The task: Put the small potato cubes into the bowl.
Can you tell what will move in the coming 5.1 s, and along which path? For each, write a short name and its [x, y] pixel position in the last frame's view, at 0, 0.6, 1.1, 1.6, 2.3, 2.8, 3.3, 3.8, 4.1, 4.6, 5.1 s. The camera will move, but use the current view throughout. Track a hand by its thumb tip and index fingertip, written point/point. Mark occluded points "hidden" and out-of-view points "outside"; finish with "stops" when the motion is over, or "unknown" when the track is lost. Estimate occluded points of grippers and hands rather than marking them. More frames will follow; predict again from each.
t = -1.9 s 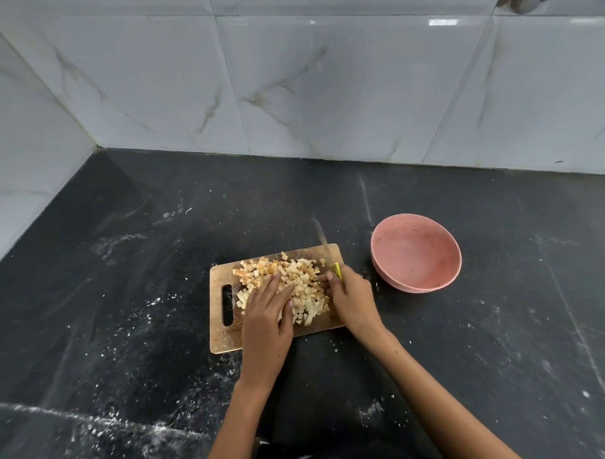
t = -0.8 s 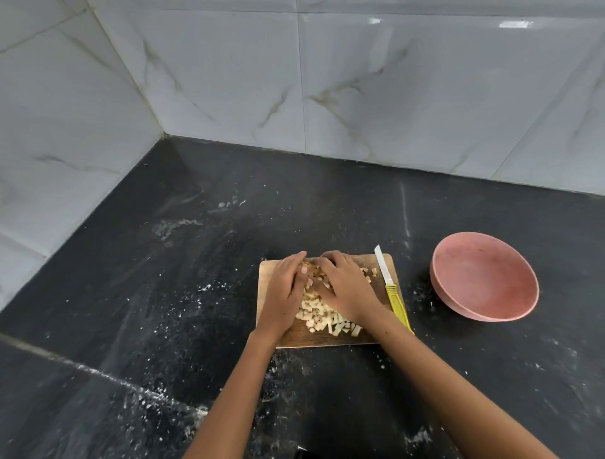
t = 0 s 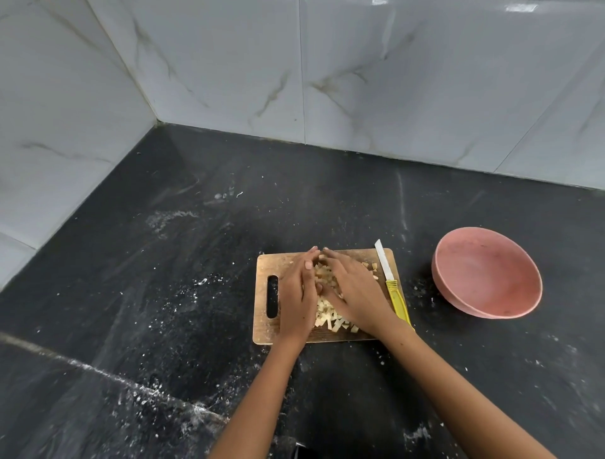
pink bowl: [487, 273] [487, 273] [487, 273] [487, 273] [487, 273] [487, 273] [481, 273] [445, 263] stops
small potato cubes: [329, 297] [338, 297] [333, 298] [356, 264] [470, 248] [478, 270] [329, 297] [329, 297] [329, 297] [326, 297] [329, 291]
left hand: [307, 260]/[319, 250] [317, 259]/[330, 257] [316, 261]/[331, 261] [328, 257]/[334, 258] [423, 227]/[443, 222] [442, 219]/[474, 221] [449, 222]/[481, 232] [415, 217]/[438, 219] [416, 233]/[429, 225] [290, 264]/[294, 252] [311, 261]/[322, 253]
right hand: [319, 282]/[321, 260] [347, 277]/[333, 270] [329, 268]/[333, 276] [355, 238]/[357, 251] [480, 207]/[469, 232] [496, 221]/[475, 235] [481, 242]/[473, 247] [453, 249]/[435, 232] [446, 254]/[443, 237] [354, 280]/[349, 271] [324, 260]/[317, 267]

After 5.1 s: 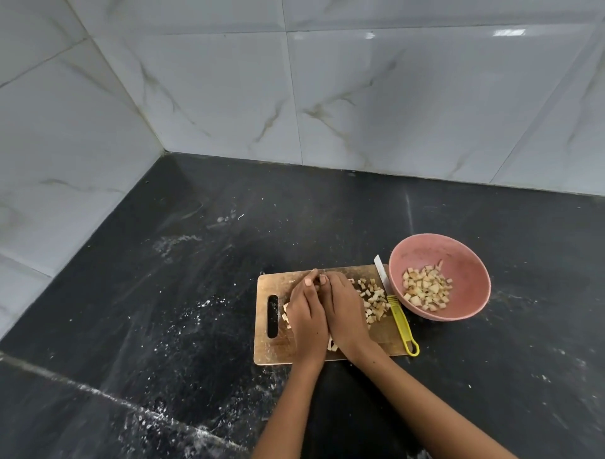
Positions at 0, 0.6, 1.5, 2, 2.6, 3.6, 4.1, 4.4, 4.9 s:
small potato cubes: [327, 309] [324, 288] [440, 248] [431, 258] [343, 312] stops
left hand: [307, 280]/[319, 271] [304, 268]/[320, 255] [384, 219]/[435, 228] [388, 224]/[425, 220] [386, 221]/[417, 217] [462, 222]/[469, 223] [389, 219]/[442, 210] [385, 216]/[441, 205] [341, 240]/[369, 233]
right hand: [321, 279]/[315, 286] [328, 266]/[314, 272] [485, 203]/[461, 225] [449, 236]/[439, 224] [430, 252]/[417, 246] [459, 274]/[459, 240] [447, 260]/[454, 242] [450, 262]/[447, 247] [440, 265]/[428, 247]

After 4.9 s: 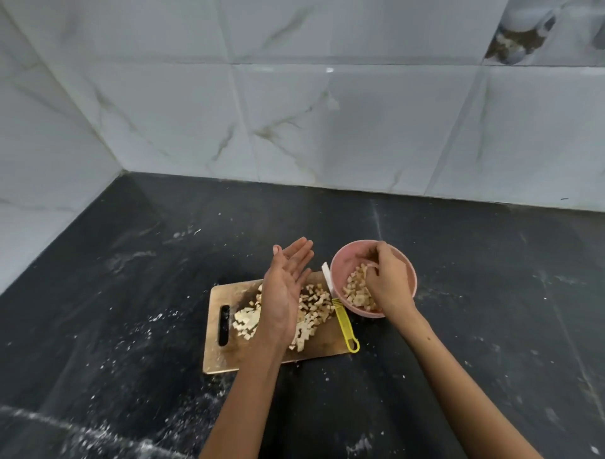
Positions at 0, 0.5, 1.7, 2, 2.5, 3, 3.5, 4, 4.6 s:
small potato cubes: [301, 315] [301, 315] [257, 319] [260, 319] [274, 291] [364, 267] [373, 265] [369, 261] [271, 319]
left hand: [278, 246]/[306, 240] [224, 308]/[238, 293] [229, 302]/[251, 287] [233, 299]/[254, 288] [252, 278]/[262, 267] [330, 246]/[346, 241] [341, 246]/[359, 246] [400, 257]/[388, 243] [340, 237]/[358, 247]
right hand: [372, 266]/[361, 251] [291, 342]/[301, 322] [254, 314]/[259, 308] [254, 299]/[265, 311] [268, 262]/[265, 281] [366, 224]/[365, 245] [382, 216]/[369, 251] [395, 218]/[363, 234] [371, 265]/[372, 254]

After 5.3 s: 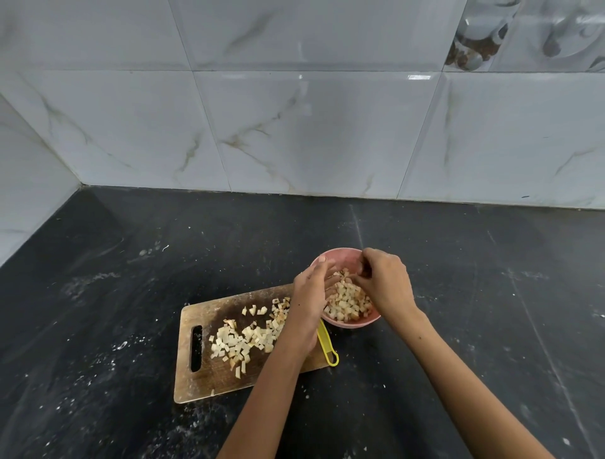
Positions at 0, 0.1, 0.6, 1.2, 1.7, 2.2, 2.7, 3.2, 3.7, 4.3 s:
small potato cubes: [246, 338] [246, 338] [246, 338] [252, 335] [252, 335] [255, 331] [244, 336] [241, 334] [247, 328] [270, 309]
left hand: [323, 258]/[340, 262] [322, 258]/[340, 263] [309, 273]/[324, 267] [212, 331]/[216, 314] [212, 329]/[226, 309] [225, 316]/[246, 299] [204, 326]/[228, 302] [211, 322]/[234, 300] [215, 319]/[244, 300] [246, 305]/[260, 299]
right hand: [355, 274]/[361, 269] [357, 270]/[354, 265] [359, 281]/[344, 274] [276, 331]/[293, 304] [274, 311]/[280, 293] [267, 326]/[270, 303] [232, 370]/[257, 303] [233, 345]/[237, 327] [246, 316]/[256, 326] [262, 285]/[264, 308]

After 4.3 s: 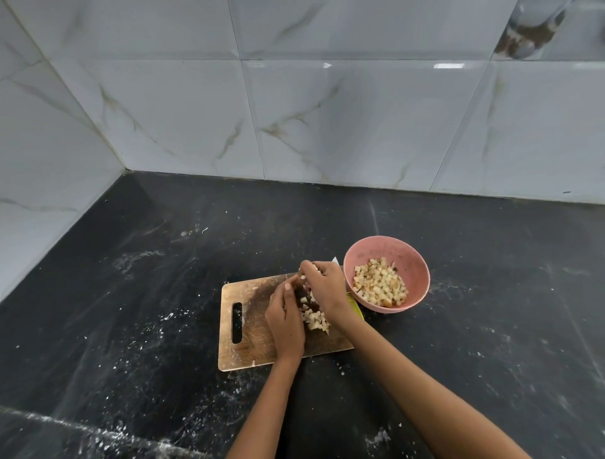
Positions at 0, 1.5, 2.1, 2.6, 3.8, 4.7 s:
small potato cubes: [308, 289] [381, 275] [387, 262] [391, 260] [323, 299] [323, 299]
left hand: [287, 284]/[298, 280] [309, 254]/[310, 280] [371, 243]/[380, 249] [348, 232]/[381, 237] [358, 221]/[388, 222] [420, 258]/[398, 230]
right hand: [302, 266]/[305, 286] [387, 239]/[378, 261] [394, 232]/[388, 259] [390, 231]/[381, 234] [396, 235]/[392, 238] [457, 222]/[397, 231]

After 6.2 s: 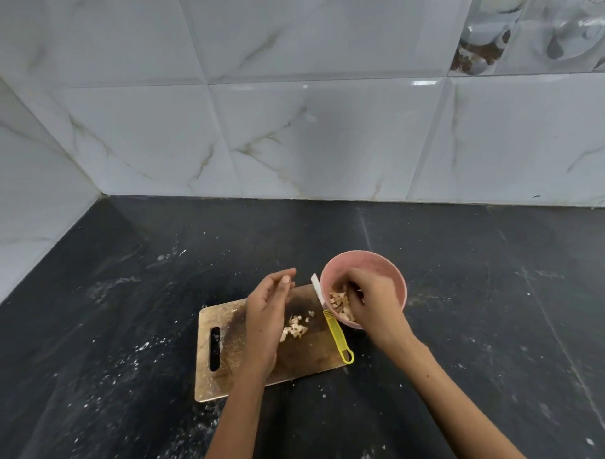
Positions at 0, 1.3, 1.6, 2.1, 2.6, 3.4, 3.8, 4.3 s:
small potato cubes: [295, 327] [263, 325] [271, 325] [287, 320] [318, 289] [358, 298] [294, 333] [283, 326]
left hand: [285, 278]/[296, 270] [256, 326]/[256, 308] [267, 333]/[264, 299] [273, 315]/[281, 314] [279, 316]/[289, 311] [283, 317]/[293, 305] [287, 324]/[287, 319] [278, 335]/[283, 311]
right hand: [351, 287]/[337, 286] [267, 336]/[262, 313] [288, 343]/[274, 317] [290, 311]/[286, 310] [313, 290]/[307, 287] [372, 271]/[366, 265] [304, 324]/[289, 314] [300, 336]/[287, 324]

